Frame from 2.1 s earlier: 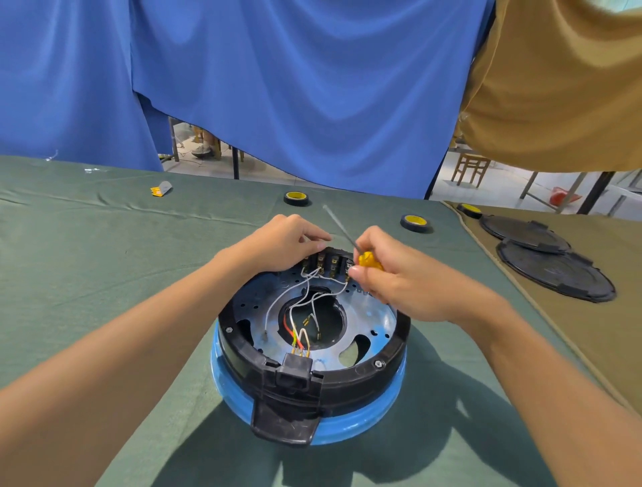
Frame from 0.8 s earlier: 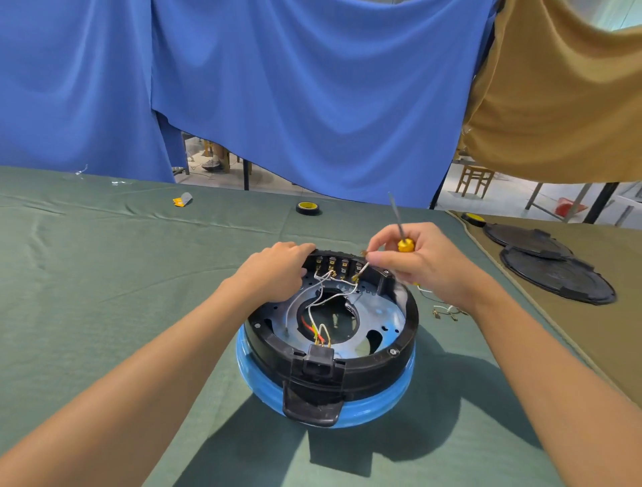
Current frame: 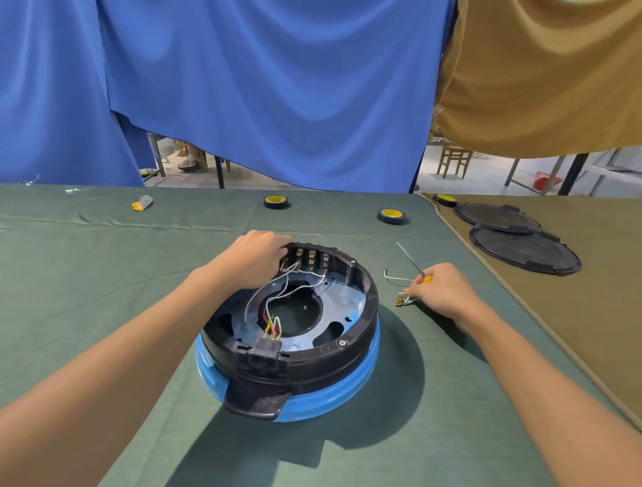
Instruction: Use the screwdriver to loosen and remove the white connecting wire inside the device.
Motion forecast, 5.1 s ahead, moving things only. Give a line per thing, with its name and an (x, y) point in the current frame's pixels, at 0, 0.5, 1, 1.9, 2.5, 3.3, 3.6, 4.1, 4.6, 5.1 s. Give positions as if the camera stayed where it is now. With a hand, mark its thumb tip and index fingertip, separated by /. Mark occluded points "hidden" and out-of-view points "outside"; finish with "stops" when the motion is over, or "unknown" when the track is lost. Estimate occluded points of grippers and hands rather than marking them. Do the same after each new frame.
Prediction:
yellow-handled screwdriver: (423, 274) (402, 256) (345, 265) (334, 259) (330, 257) (321, 238) (326, 253) (323, 237) (310, 243) (331, 229)
round black and blue appliance: (289, 329) (291, 330) (293, 345) (297, 347) stops
left hand: (282, 245)/(283, 248) (285, 245)/(294, 238) (287, 247)/(291, 251) (291, 249)/(302, 250) stops
right hand: (407, 291)/(409, 294) (382, 255)/(401, 255) (341, 270)/(339, 269) (330, 260)/(326, 260) (333, 258)/(319, 256) (320, 243)/(316, 244) (329, 258)/(311, 256) (325, 240)/(313, 243) (315, 245)/(305, 249) (330, 233)/(323, 236)

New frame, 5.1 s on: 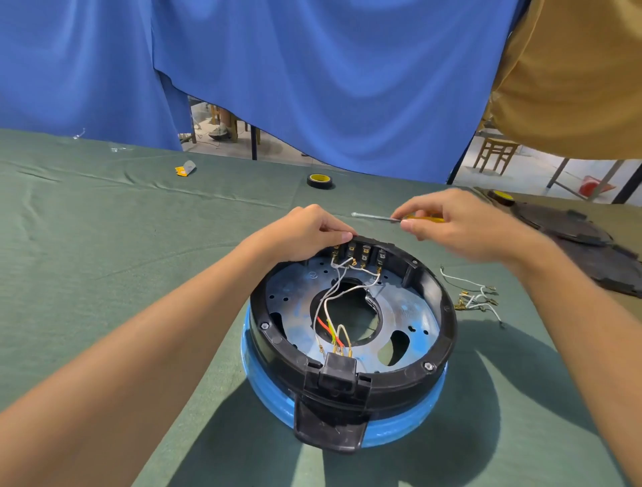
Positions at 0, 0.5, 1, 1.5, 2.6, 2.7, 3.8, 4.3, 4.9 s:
yellow-handled screwdriver: (401, 219) (376, 232) (350, 267) (391, 236) (507, 269) (508, 262) (440, 249) (391, 247) (380, 244)
round black and blue appliance: (349, 339) (345, 333) (344, 333) (344, 331) (335, 329) (334, 329) (344, 335) (349, 342) (352, 344)
long white wire with brass terminals: (327, 291) (327, 291) (326, 296) (353, 266) (508, 273) (514, 267) (485, 322) stops
left hand: (348, 234)/(357, 234) (339, 220)/(338, 223) (314, 234)/(331, 227) (317, 232)/(333, 227) (322, 240)/(333, 225) (317, 242)/(333, 225) (309, 248)/(332, 231) (334, 234)/(341, 238) (333, 233)/(345, 237)
right hand: (401, 223)/(390, 226) (371, 236)/(370, 242) (333, 291)/(321, 288) (348, 258)/(347, 255) (470, 251)/(477, 273) (469, 247)/(481, 268) (445, 254)/(430, 247) (389, 249)/(383, 245) (386, 244)/(369, 247)

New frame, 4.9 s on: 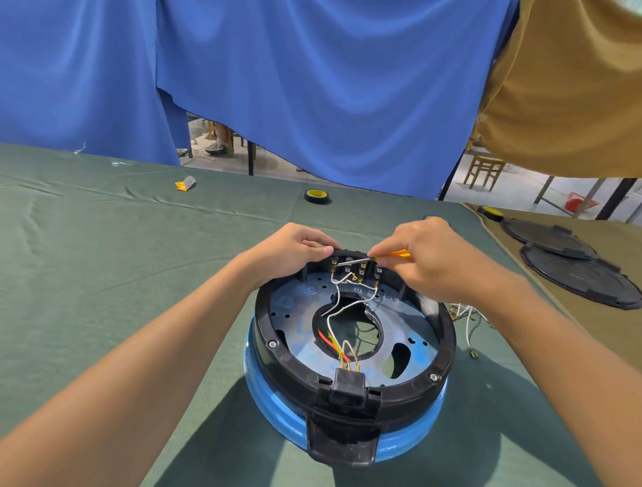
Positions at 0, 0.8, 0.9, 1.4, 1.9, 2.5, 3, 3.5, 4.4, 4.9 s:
yellow-handled screwdriver: (377, 257) (371, 241) (375, 246) (386, 265) (381, 267) (398, 239) (348, 258) (365, 238) (489, 292) (468, 273)
round black and blue appliance: (351, 354) (350, 351) (351, 351) (352, 353) (351, 354) (350, 354) (350, 355) (352, 353) (340, 351) (337, 351)
short white wire with brass terminals: (345, 278) (345, 278) (345, 278) (345, 278) (345, 278) (345, 278) (342, 297) (346, 273) (462, 305) (477, 314)
right hand: (383, 257)/(367, 260) (373, 234)/(367, 243) (375, 237)/(370, 246) (390, 261)/(377, 264) (386, 262)/(369, 267) (396, 245)/(395, 250) (322, 285)/(338, 282) (341, 254)/(349, 263) (455, 296)/(461, 304) (464, 286)/(447, 275)

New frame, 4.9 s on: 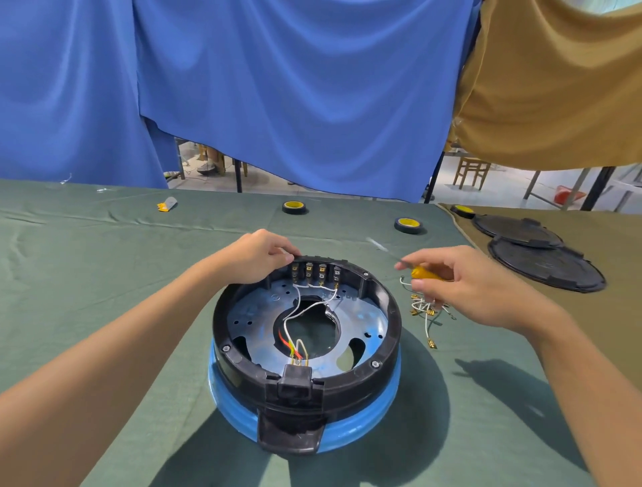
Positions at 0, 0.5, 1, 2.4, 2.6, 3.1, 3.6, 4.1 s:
yellow-handled screwdriver: (411, 267) (380, 280) (368, 261) (366, 254) (365, 254) (356, 250) (358, 249) (361, 252)
round black and blue appliance: (306, 351) (308, 353) (311, 339) (312, 332) stops
left hand: (291, 255)/(301, 256) (332, 259)/(340, 260) (329, 245)/(337, 246) (330, 244)/(340, 241) stops
right hand: (409, 279)/(393, 270) (372, 278)/(378, 279) (361, 257)/(359, 257) (373, 250)/(363, 259) (369, 248)/(359, 256) (351, 241)/(350, 248) (359, 244)/(349, 252) (356, 252)/(356, 252)

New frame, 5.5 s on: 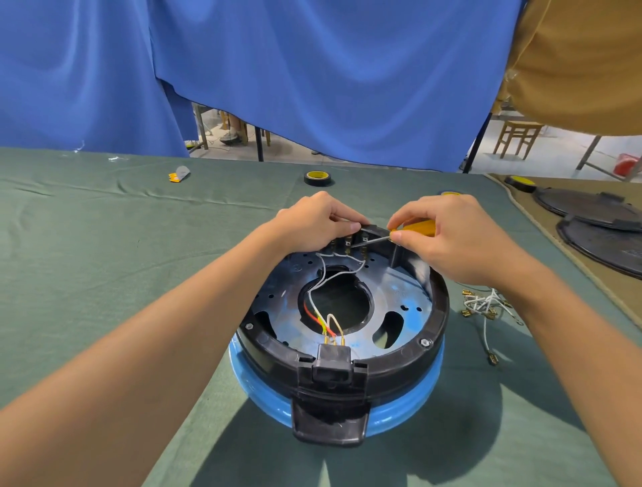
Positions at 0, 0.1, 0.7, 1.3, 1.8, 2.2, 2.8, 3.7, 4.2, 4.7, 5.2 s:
yellow-handled screwdriver: (393, 236) (393, 237) (395, 227) (394, 224) (390, 228) (386, 216) (381, 207) (376, 235) (375, 242) (381, 242) (376, 234)
left hand: (357, 221)/(371, 219) (358, 221)/(372, 218) (357, 223)/(371, 220) (357, 221)/(371, 219) (358, 220)/(371, 220) (359, 220)/(372, 219) (357, 221)/(370, 221) (359, 220)/(372, 222) (360, 219)/(373, 220) (348, 221)/(364, 213) (332, 219)/(341, 223)
right hand: (390, 231)/(386, 234) (391, 230)/(384, 232) (393, 225)/(389, 226) (399, 219)/(394, 224) (395, 226)/(379, 222) (387, 212)/(378, 214) (380, 206)/(374, 208) (368, 225)/(375, 236) (364, 231)/(369, 245) (378, 233)/(371, 234) (375, 225)/(367, 222)

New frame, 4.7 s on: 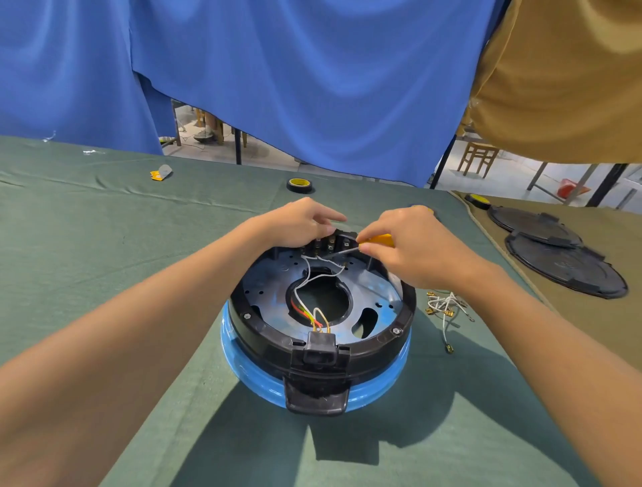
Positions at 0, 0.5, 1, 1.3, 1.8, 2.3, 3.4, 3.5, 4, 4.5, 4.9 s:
yellow-handled screwdriver: (361, 247) (356, 240) (364, 240) (362, 238) (356, 241) (358, 230) (357, 232) (357, 232) (362, 244) (353, 245) (354, 249)
left hand: (331, 227)/(345, 221) (317, 225)/(324, 229) (318, 226)/(324, 226) (318, 227)/(323, 226) (318, 226)/(323, 226) (319, 228)/(325, 226) (317, 228)/(334, 228) stops
right hand: (359, 239)/(352, 240) (356, 232)/(349, 229) (363, 236)/(356, 234) (360, 232)/(353, 231) (356, 237)/(349, 237) (356, 226)/(351, 226) (358, 225)/(353, 232) (357, 225)/(352, 231) (361, 238)/(354, 238) (350, 237)/(344, 241) (351, 242)/(344, 245)

